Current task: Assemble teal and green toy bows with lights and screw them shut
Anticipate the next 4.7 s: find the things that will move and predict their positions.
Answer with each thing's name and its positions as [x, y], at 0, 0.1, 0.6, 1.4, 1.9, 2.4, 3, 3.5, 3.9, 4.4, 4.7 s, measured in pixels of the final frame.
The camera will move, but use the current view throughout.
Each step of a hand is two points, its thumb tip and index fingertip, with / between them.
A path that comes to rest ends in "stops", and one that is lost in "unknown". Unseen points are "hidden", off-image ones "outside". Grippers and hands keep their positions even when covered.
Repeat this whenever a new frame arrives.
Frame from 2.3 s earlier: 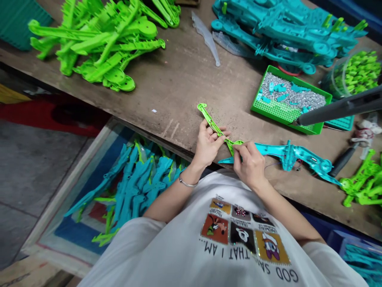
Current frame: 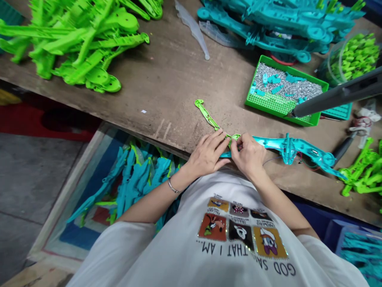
left hand: [231, 162]/[232, 140] [231, 162]/[232, 140] [232, 162]/[233, 138] [234, 162]/[237, 140] [234, 163]/[236, 140] [240, 168]/[242, 140] [240, 167]/[242, 140] [242, 158]/[244, 141] [245, 155]/[250, 141] stops
right hand: [234, 139]/[237, 143] [234, 139]/[237, 143] [236, 139]/[238, 144] [249, 140]/[247, 141] [249, 139]/[251, 141] [255, 142]/[249, 142] [260, 140]/[254, 142] [260, 140]/[255, 141] [259, 141]/[253, 142] [274, 141]/[268, 140] [272, 141]/[266, 141]

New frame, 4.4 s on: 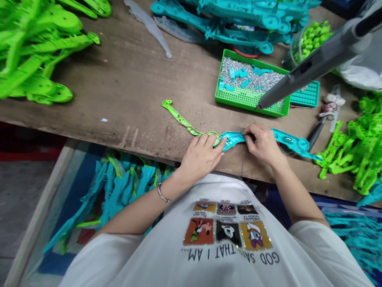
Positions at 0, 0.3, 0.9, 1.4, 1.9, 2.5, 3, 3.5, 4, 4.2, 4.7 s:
green ribbed bow limb half: [190, 128] [189, 127] [189, 125] [185, 130] [185, 130] [184, 129] [185, 126] [184, 126] [181, 124] stops
translucent plastic blade insert: [150, 26] [150, 26] [150, 26] [150, 26] [165, 76] [184, 136] [185, 133] [186, 133] [183, 132] stops
left hand: [221, 153]/[226, 139] [221, 153]/[226, 139] [221, 151]/[226, 138] [179, 87]/[188, 82] [153, 39]/[166, 43] [167, 113]/[162, 112] [170, 110]/[164, 108] [168, 114]/[170, 104] outside/[109, 5] outside outside
right hand: [249, 135]/[243, 136] [248, 136]/[243, 136] [274, 123]/[264, 123] [279, 74]/[280, 68] [312, 128]/[317, 124] [212, 133]/[209, 129] [206, 147]/[200, 138] [206, 148]/[199, 142] [207, 146]/[201, 136] [209, 147]/[203, 139] [211, 143]/[206, 139]

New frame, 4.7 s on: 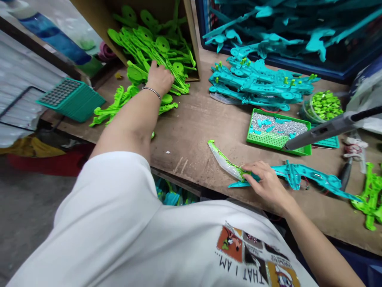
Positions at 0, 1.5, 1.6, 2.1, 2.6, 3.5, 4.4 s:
green smooth bow limb cover: [159, 78] [220, 156] [221, 157] [226, 162] [228, 164] [232, 162] [234, 156]
left hand: [184, 78]/[173, 78] [212, 142]/[209, 133] [213, 142]/[210, 134] [213, 142]/[211, 135] [214, 142]/[213, 140] [240, 163]/[236, 162] [243, 160]/[236, 159]
right hand: [246, 175]/[241, 170] [229, 166]/[226, 160] [229, 165]/[226, 160] [220, 158]/[220, 151] [217, 159]/[216, 157] [218, 157]/[219, 155] [251, 176]/[248, 169]

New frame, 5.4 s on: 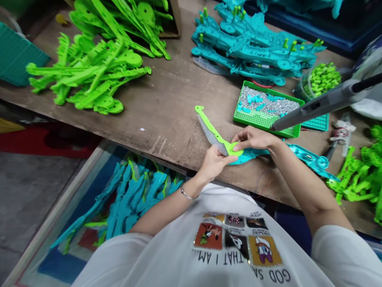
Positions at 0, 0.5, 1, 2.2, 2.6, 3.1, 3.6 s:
translucent plastic blade insert: [210, 136] [217, 142] stops
gray electric screwdriver: [316, 108] [316, 108] [318, 102] [296, 89] [318, 101] [280, 152] [285, 137]
left hand: [242, 159]/[234, 148] [224, 135]/[214, 131] [224, 128]/[214, 125] stops
right hand: [233, 153]/[231, 149] [238, 146]/[237, 145] [282, 111]/[295, 96] [265, 88]/[265, 90] [271, 97]/[269, 94] [242, 150]/[246, 143] [241, 142]/[243, 134]

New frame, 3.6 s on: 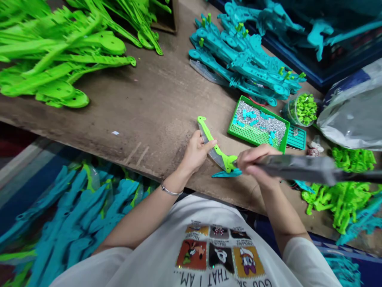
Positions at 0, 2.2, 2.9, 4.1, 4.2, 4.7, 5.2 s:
translucent plastic blade insert: [211, 152] [213, 152] [210, 150] [213, 150] [213, 149] [210, 148] [183, 134]
green smooth bow limb cover: [215, 147] [216, 146] [215, 146] [217, 146] [217, 144] [213, 144] [190, 134]
gray electric screwdriver: [292, 167] [273, 133] [289, 116] [208, 82] [206, 78] [299, 117] [284, 117]
left hand: [220, 140]/[210, 135] [216, 138]/[210, 136] [203, 124]/[199, 118] [208, 121]/[204, 122] [208, 121]/[205, 123] [229, 146]/[227, 132] [222, 167]/[234, 150]
right hand: [244, 165]/[246, 155] [231, 134]/[235, 127] [262, 109]/[265, 110] [176, 101]/[189, 103] [173, 100]/[187, 100] [268, 126]/[276, 112] [290, 167]/[297, 149]

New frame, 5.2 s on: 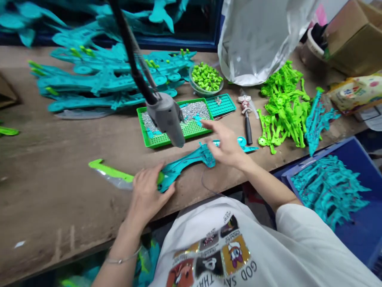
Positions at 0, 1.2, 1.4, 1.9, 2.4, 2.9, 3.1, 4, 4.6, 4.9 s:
teal toy bow body: [207, 154] [181, 169] [180, 169] [178, 171] [171, 172] stops
translucent plastic blade insert: [118, 182] [73, 205] [73, 205] [59, 211] [59, 211] [59, 211] [59, 211] [59, 211] [59, 211] [55, 210]
green smooth bow limb cover: [125, 176] [84, 198] [84, 198] [68, 202] stops
green ribbed bow limb half: hidden [226, 137] [228, 137] [234, 146] [226, 144] [226, 147] [226, 147] [226, 147] [226, 147] [228, 140]
left hand: [171, 181]/[166, 161] [218, 176]/[214, 152] [216, 172]/[215, 154] [211, 171]/[213, 158] [205, 172]/[207, 158] [168, 159]/[171, 147] [143, 170]/[144, 163] [198, 164]/[200, 163] [216, 179]/[220, 172] [238, 171]/[228, 150]
right hand: [209, 139]/[200, 122] [227, 140]/[228, 138] [227, 141]/[228, 141] [232, 153]/[223, 154] [225, 160]/[219, 160] [223, 204]/[221, 207] [212, 209]/[209, 204] [221, 173]/[217, 165] [226, 155]/[225, 148] [226, 147]/[225, 146]

